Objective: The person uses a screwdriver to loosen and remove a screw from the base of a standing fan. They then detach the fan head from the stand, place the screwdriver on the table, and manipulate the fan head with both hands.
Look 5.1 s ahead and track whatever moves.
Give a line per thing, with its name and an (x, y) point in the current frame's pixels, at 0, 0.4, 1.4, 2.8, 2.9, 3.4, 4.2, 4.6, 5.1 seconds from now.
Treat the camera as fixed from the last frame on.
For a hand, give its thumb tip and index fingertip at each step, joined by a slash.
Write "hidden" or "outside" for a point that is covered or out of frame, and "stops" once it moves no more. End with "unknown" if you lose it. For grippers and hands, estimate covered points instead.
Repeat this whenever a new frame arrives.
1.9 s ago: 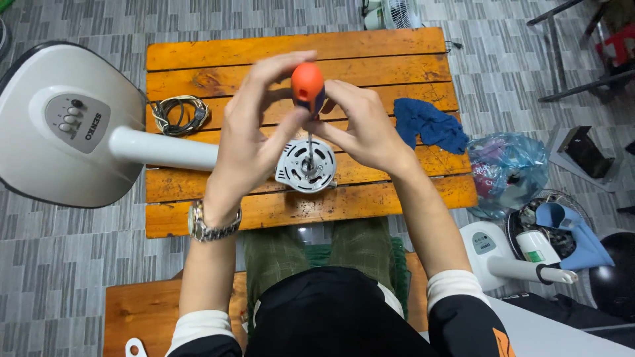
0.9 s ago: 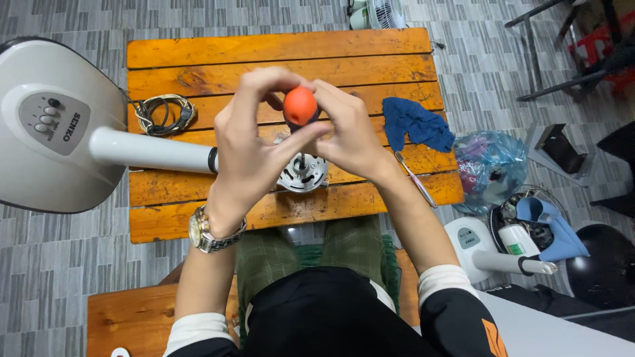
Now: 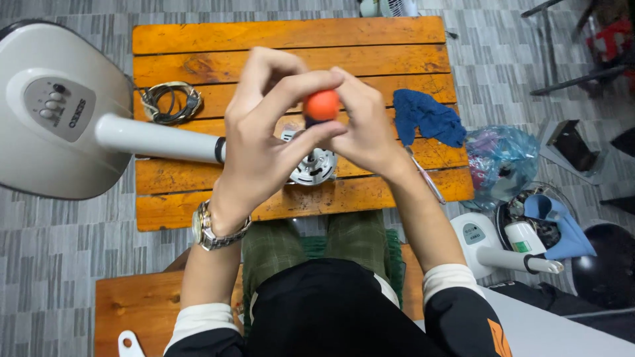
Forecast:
orange and blue screwdriver: (320, 111) (321, 122) (321, 111) (311, 118) (318, 112) (324, 109) (314, 103) (312, 108) (308, 127)
left hand: (344, 120)/(335, 74) (354, 129)/(337, 83) (319, 125)/(302, 77) (339, 128)/(312, 75) (331, 126)/(305, 74) (325, 133)/(305, 73) (329, 115)/(299, 70) (316, 122)/(316, 76) (337, 128)/(313, 95)
right hand: (317, 117)/(318, 101) (313, 126)/(330, 119) (299, 131)/(316, 108) (313, 129)/(305, 109) (305, 131)/(299, 115) (301, 130)/(307, 114) (308, 124)/(310, 106) (326, 193)/(329, 109) (300, 190)/(336, 142)

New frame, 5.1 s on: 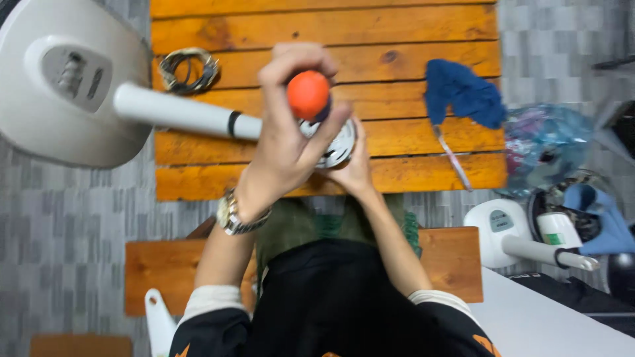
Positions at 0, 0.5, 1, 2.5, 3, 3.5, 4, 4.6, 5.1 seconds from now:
orange and blue screwdriver: (312, 101) (316, 88) (312, 91) (214, 133) (223, 140) (228, 144) (231, 145) (232, 149) (238, 152)
left hand: (345, 103)/(317, 62) (348, 101)/(297, 61) (344, 102)/(294, 63) (216, 157)/(179, 119) (230, 161)/(193, 125) (237, 166)/(200, 128) (240, 166)/(201, 127) (242, 170)/(203, 132) (254, 175)/(218, 135)
right hand: (313, 167)/(355, 116) (316, 169)/(355, 117) (316, 168)/(354, 117) (383, 174)/(397, 160) (384, 178)/(398, 165) (383, 180)/(397, 167) (381, 181)/(396, 169) (378, 180)/(392, 169) (387, 176)/(401, 165)

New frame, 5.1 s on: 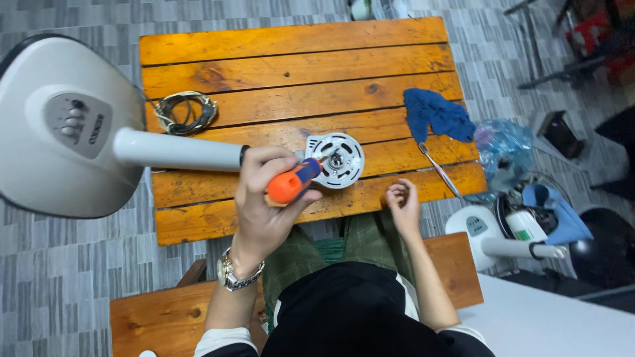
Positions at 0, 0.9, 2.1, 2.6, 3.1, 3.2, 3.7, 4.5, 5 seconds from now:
orange and blue screwdriver: (303, 174) (403, 104) (492, 144) (398, 171) (400, 170) (401, 169) (399, 164) stops
left hand: (321, 192)/(290, 158) (360, 135)/(360, 116) (303, 199)/(300, 191) (380, 211)/(381, 206) (393, 159)/(391, 155) (393, 160)/(392, 155) (389, 164)/(390, 152) (267, 170)/(263, 147) (261, 165)/(259, 152)
right hand: (389, 191)/(400, 180) (396, 121)/(410, 104) (480, 142)/(502, 136) (400, 179)/(396, 173) (410, 177)/(402, 173) (413, 176)/(405, 171) (415, 181)/(414, 168) (364, 117)/(336, 127) (342, 133)/(317, 142)

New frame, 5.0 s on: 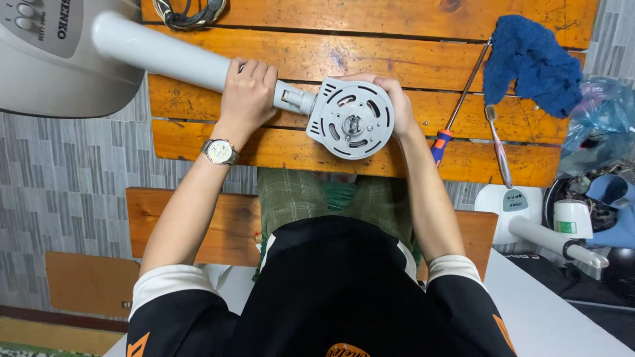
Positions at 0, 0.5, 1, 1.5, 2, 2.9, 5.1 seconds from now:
white Senko standing fan: (149, 51) (148, 50) (149, 49) (147, 48) (153, 51) (182, 68) (148, 67)
left hand: (270, 94)/(268, 79) (271, 100)/(268, 80) (271, 99)/(268, 82) (265, 87)/(269, 82) (263, 84)/(269, 81) (263, 79)/(272, 84) (284, 99)/(285, 94)
right hand: (378, 78)/(342, 82) (371, 86)/(335, 89) (358, 106)/(343, 85) (364, 89)/(338, 87) (364, 89)/(346, 85) (355, 87)/(338, 87) (414, 114)/(389, 65)

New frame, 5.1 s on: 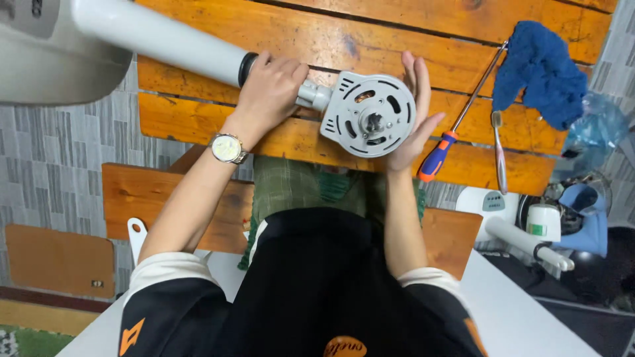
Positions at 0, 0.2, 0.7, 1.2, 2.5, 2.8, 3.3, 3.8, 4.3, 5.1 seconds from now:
white Senko standing fan: (139, 30) (134, 39) (142, 46) (144, 45) (147, 48) (147, 52) (150, 53) (151, 54) (147, 52) (153, 51)
left hand: (294, 82)/(297, 77) (288, 82)/(300, 77) (293, 81)/(306, 80) (288, 81)/(305, 83) (299, 98)/(302, 79) (304, 114)/(316, 81) (367, 116)/(347, 83) (370, 111)/(348, 85) (361, 122)/(349, 83) (350, 121)/(358, 85)
right hand: (443, 114)/(418, 57) (454, 107)/(420, 55) (453, 110)/(428, 59) (562, 131)/(540, 60) (420, 80)/(395, 63) (421, 81)/(397, 64) (423, 81)/(400, 64) (423, 84)/(400, 68) (421, 90)/(397, 72) (419, 93)/(400, 80)

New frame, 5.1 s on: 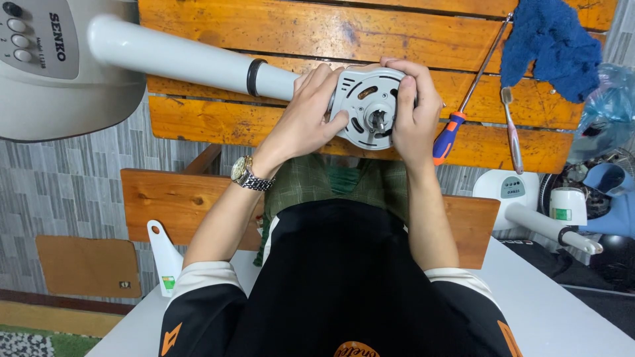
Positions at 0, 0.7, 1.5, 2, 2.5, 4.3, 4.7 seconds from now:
orange and blue screwdriver: (459, 114) (459, 114) (459, 114) (459, 114) (484, 129) (606, 158) (510, 135)
white Senko standing fan: (154, 53) (153, 54) (145, 64) (143, 60) (143, 62) (153, 42) (151, 66)
left hand: (345, 111)/(352, 75) (343, 109)/(348, 70) (347, 107)/(347, 81) (342, 103)/(344, 77) (329, 89)/(340, 77) (299, 89)/(297, 69) (290, 93)/(285, 63)
right hand: (408, 76)/(390, 65) (415, 73)/(392, 60) (419, 75)/(392, 61) (444, 147)/(483, 136) (474, 159)/(494, 149) outside (522, 169)/(539, 155)

